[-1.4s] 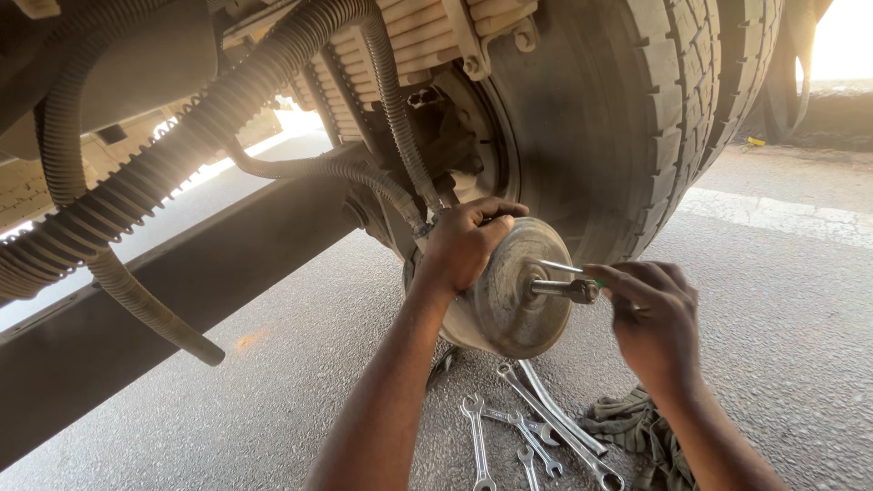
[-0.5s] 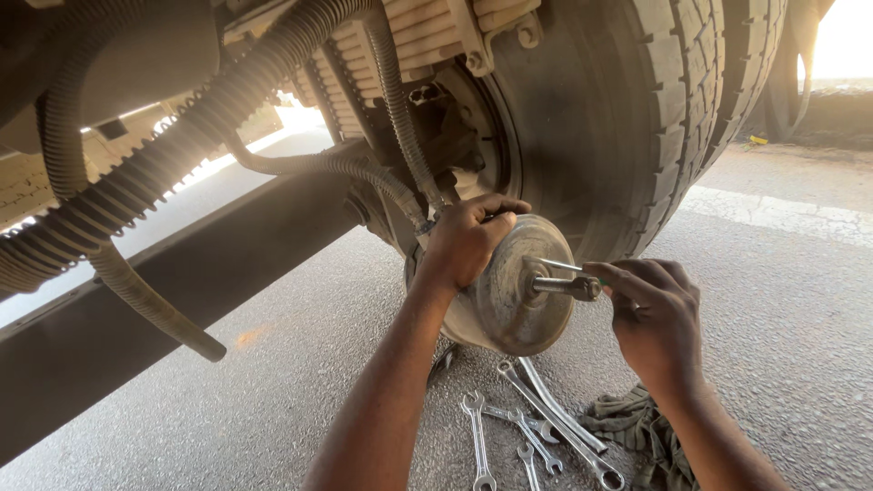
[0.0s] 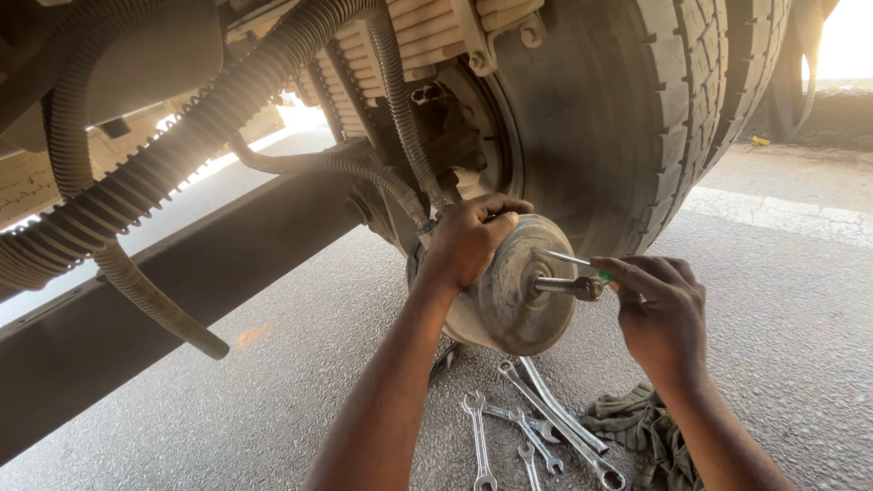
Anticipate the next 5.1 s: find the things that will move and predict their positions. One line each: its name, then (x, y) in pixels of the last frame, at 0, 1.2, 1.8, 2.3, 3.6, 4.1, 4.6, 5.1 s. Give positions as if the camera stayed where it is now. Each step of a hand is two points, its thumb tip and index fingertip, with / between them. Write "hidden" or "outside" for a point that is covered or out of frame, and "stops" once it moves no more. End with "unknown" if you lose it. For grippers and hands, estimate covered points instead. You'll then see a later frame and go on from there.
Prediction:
green-handled screwdriver: (603, 273) (596, 260) (607, 259) (614, 253) (589, 407) (596, 393) (569, 399) (565, 411)
right hand: (618, 279)/(602, 268) (609, 264)/(590, 256) (619, 254)/(599, 249) (629, 253)/(607, 244) (590, 427)/(583, 378) (590, 414)/(585, 368) (564, 428)/(555, 370) (562, 433)/(550, 379)

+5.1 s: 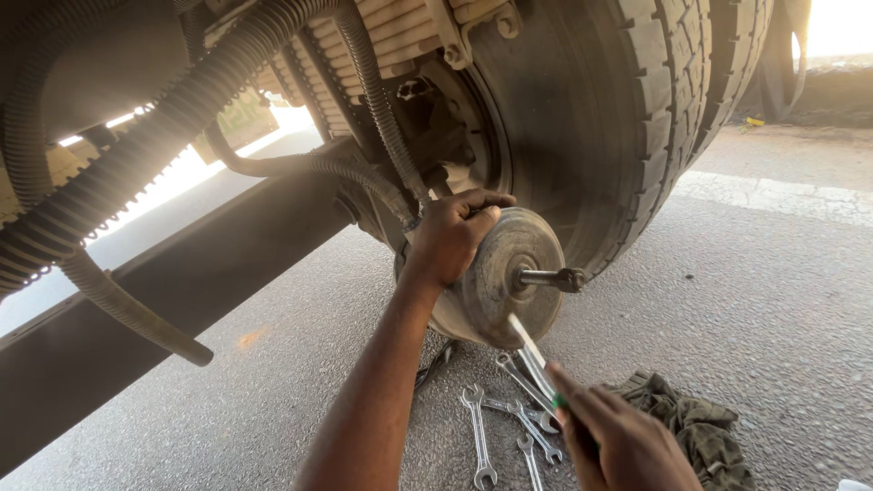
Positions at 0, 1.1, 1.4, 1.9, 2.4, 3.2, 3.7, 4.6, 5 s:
green-handled screwdriver: (558, 400) (541, 391) (538, 381) (543, 374) (542, 356) (553, 361) (556, 367) (540, 344) (538, 357)
right hand: (555, 421)/(542, 368) (532, 400)/(523, 350) (537, 394)/(527, 346) (542, 387)/(533, 343) (543, 377)/(531, 333) (544, 373)/(536, 336) (552, 377)/(544, 344) (538, 365)/(529, 324) (528, 372)/(517, 327)

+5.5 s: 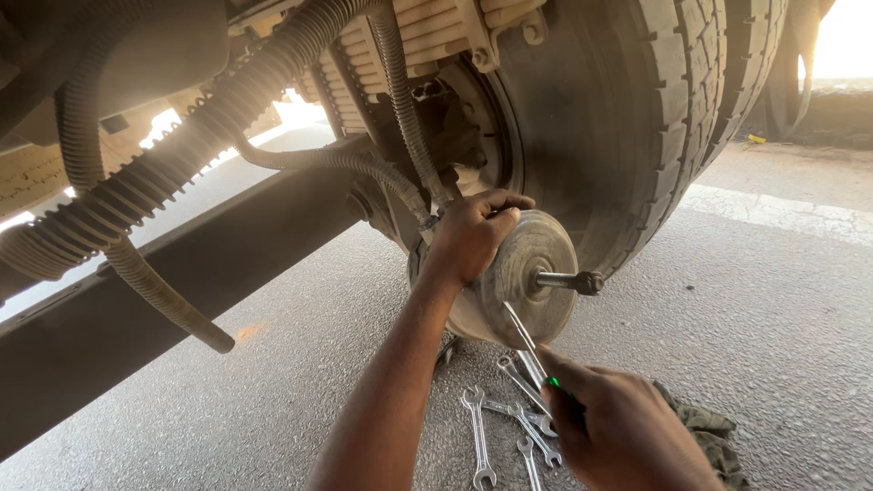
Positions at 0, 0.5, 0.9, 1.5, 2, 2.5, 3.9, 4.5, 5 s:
green-handled screwdriver: (552, 381) (542, 353) (546, 356) (554, 372) (549, 349) (557, 366) (565, 377) (568, 365) (568, 390)
right hand: (545, 389)/(534, 349) (547, 376)/(538, 335) (557, 381)/(541, 337) (557, 382)/(543, 344) (555, 370)/(546, 328) (547, 368)/(536, 327) (566, 395)/(553, 350) (576, 391)/(559, 345) (561, 398)/(554, 354)

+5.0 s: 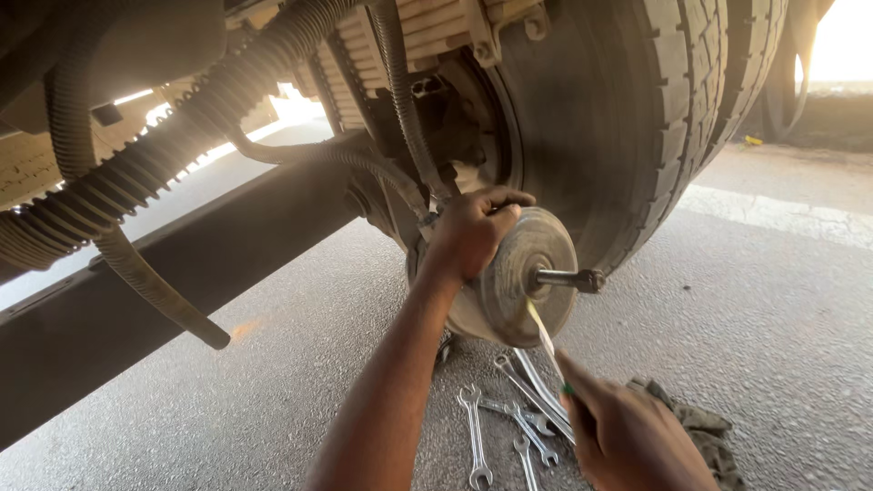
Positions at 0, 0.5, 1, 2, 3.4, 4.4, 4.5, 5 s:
green-handled screwdriver: (567, 389) (566, 396) (579, 402) (614, 362) (609, 282) (604, 279) stops
right hand: (560, 397)/(554, 352) (563, 408)/(559, 367) (566, 401)/(566, 360) (609, 366)/(600, 339) (626, 291)/(603, 275) (615, 287)/(593, 278) (625, 290)/(598, 272) (619, 286)/(594, 268)

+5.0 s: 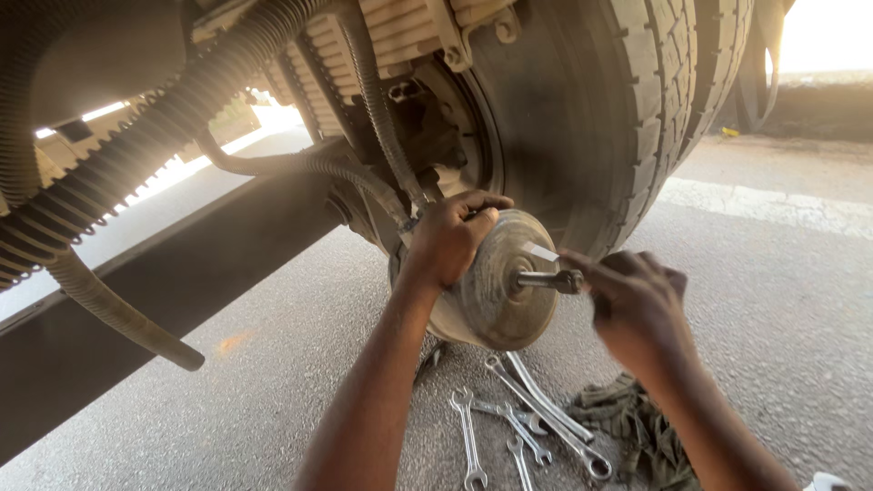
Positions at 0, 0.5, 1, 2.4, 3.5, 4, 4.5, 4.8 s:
green-handled screwdriver: (584, 273) (615, 432) outside (585, 454) (559, 403) (560, 407) (571, 403) (573, 403)
left hand: (489, 211)/(503, 207) (477, 210)/(491, 201) (490, 211)/(509, 210) (481, 224)/(495, 219) (482, 224)/(496, 217) (477, 226)/(492, 221) (482, 224)/(491, 212) (482, 236)/(486, 213)
right hand: (597, 285)/(572, 268) (614, 448)/(601, 423) outside (610, 455)/(610, 439) (569, 450)/(566, 410) (569, 448)/(569, 414) (571, 448)/(579, 394) (581, 444)/(583, 393)

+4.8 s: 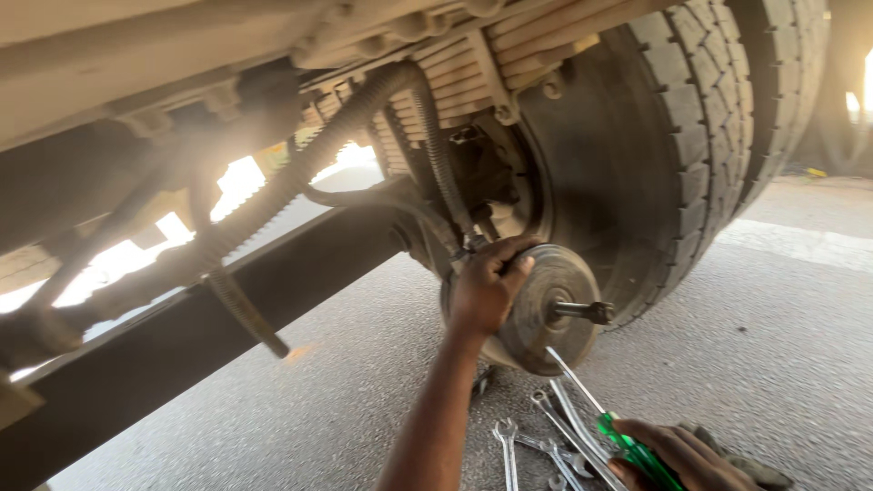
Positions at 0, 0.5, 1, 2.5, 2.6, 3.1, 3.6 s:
green-handled screwdriver: (607, 423) (613, 418) (611, 417) (618, 417) (617, 417) (618, 413) (610, 400)
left hand: (528, 258)/(533, 237) (525, 264)/(527, 241) (524, 265)/(527, 241) (528, 261)/(530, 236) (527, 261)/(530, 236) (528, 260)/(529, 233) (528, 298)/(492, 268)
right hand: (613, 464)/(617, 414) (629, 465)/(620, 411) (632, 471)/(619, 412) (626, 456)/(626, 414) (624, 457)/(626, 414) (626, 453)/(630, 416) (609, 435)/(621, 396)

